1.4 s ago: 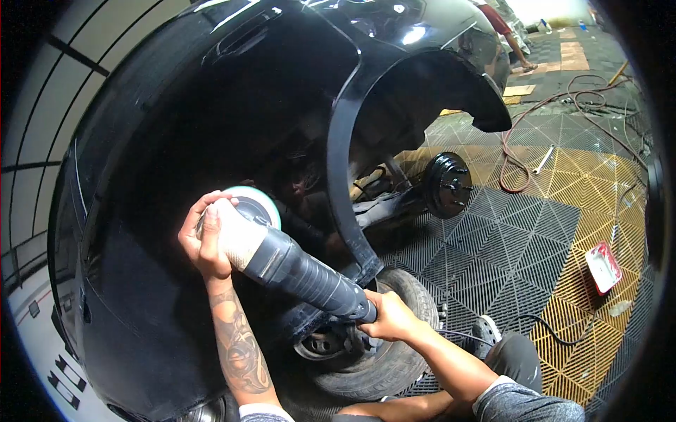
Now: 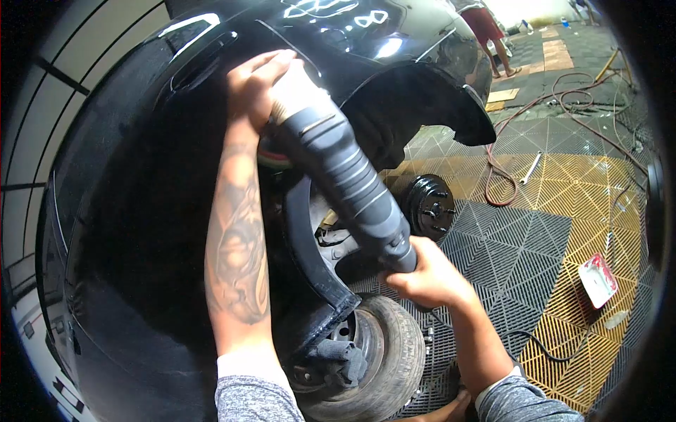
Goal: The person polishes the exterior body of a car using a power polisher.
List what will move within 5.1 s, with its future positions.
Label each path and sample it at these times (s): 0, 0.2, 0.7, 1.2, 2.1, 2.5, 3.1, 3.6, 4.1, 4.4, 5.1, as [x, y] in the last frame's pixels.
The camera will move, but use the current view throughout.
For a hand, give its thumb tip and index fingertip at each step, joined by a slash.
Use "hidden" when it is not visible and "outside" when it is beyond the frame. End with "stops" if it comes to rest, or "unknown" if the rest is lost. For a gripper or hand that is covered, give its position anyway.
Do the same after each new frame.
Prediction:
dark gray power polisher with green pad: [336, 164] [322, 183] [303, 284] [328, 323] [357, 130] [307, 229] [308, 318] [301, 199] [347, 124] [310, 216] [310, 315]
left hand: [284, 61]/[290, 54] [264, 78]/[274, 74] [234, 244]/[241, 227] [271, 322]/[268, 302] [309, 33]/[311, 32] [236, 147]/[245, 134] [248, 304]/[248, 283] [220, 107]/[229, 97] [286, 31]/[290, 30] [231, 134]/[238, 126] [245, 300]/[244, 281]
right hand: [385, 280]/[386, 260] [379, 294]/[380, 277] [382, 338]/[375, 321] [411, 334]/[400, 321] [399, 229]/[404, 230] [378, 314]/[377, 298] [393, 345]/[387, 331] [372, 290]/[370, 267] [395, 218]/[402, 219] [384, 298]/[383, 280] [390, 341]/[385, 319]

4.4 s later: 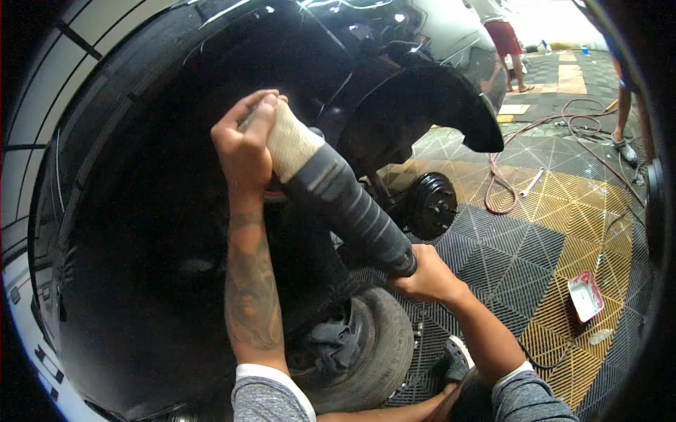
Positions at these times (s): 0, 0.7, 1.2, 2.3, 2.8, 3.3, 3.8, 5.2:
dark gray power polisher with green pad: [335, 190] [316, 292] [389, 101] [334, 328] [337, 330] [341, 325] [326, 277] [301, 299]
left hand: [269, 99]/[275, 94] [257, 269]/[257, 250] [342, 15]/[340, 12] [294, 333]/[285, 318] [299, 334]/[290, 322] [305, 329]/[296, 314] [257, 241]/[258, 221] [240, 290]/[237, 270]
right hand: [392, 280]/[391, 263] [389, 326]/[385, 305] [428, 198]/[433, 195] [399, 335]/[392, 318] [400, 333]/[393, 319] [403, 331]/[395, 317] [399, 316]/[401, 306] [374, 328]/[376, 317]

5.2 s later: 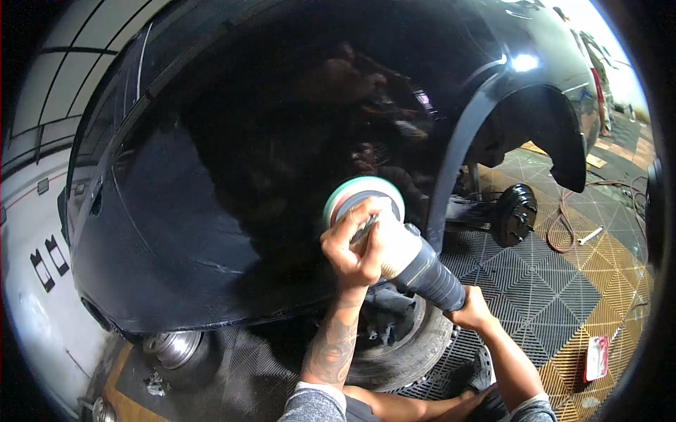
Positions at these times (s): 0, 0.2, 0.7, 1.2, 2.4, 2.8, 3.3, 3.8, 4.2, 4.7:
dark gray power polisher with green pad: [407, 256] [361, 274] [338, 297] [430, 274] [433, 256] [443, 241] [442, 227] [537, 109] [485, 146] [356, 217]
left hand: [377, 224]/[377, 203] [314, 252]/[311, 230] [281, 288]/[279, 267] [419, 257]/[418, 238] [426, 208]/[425, 189] [436, 187]/[433, 170] [412, 168]/[411, 148] [519, 28]/[502, 14] [477, 55]/[476, 50] [295, 138]/[304, 122]
right hand: [447, 309]/[449, 300] [422, 315]/[423, 300] [411, 328]/[411, 309] [454, 323]/[454, 309] [457, 315]/[461, 301] [464, 307]/[465, 294] [470, 293]/[474, 282] [546, 203]/[546, 202] [500, 246]/[506, 246] [400, 294]/[410, 284]

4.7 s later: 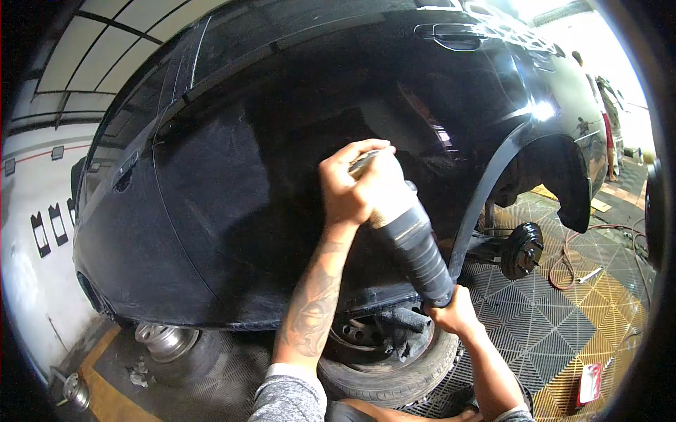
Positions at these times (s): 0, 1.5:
dark gray power polisher with green pad: [407, 232] [455, 241]
left hand: [381, 157]/[385, 145] [451, 169]/[453, 160]
right hand: [427, 306]/[434, 299] [459, 315]/[465, 309]

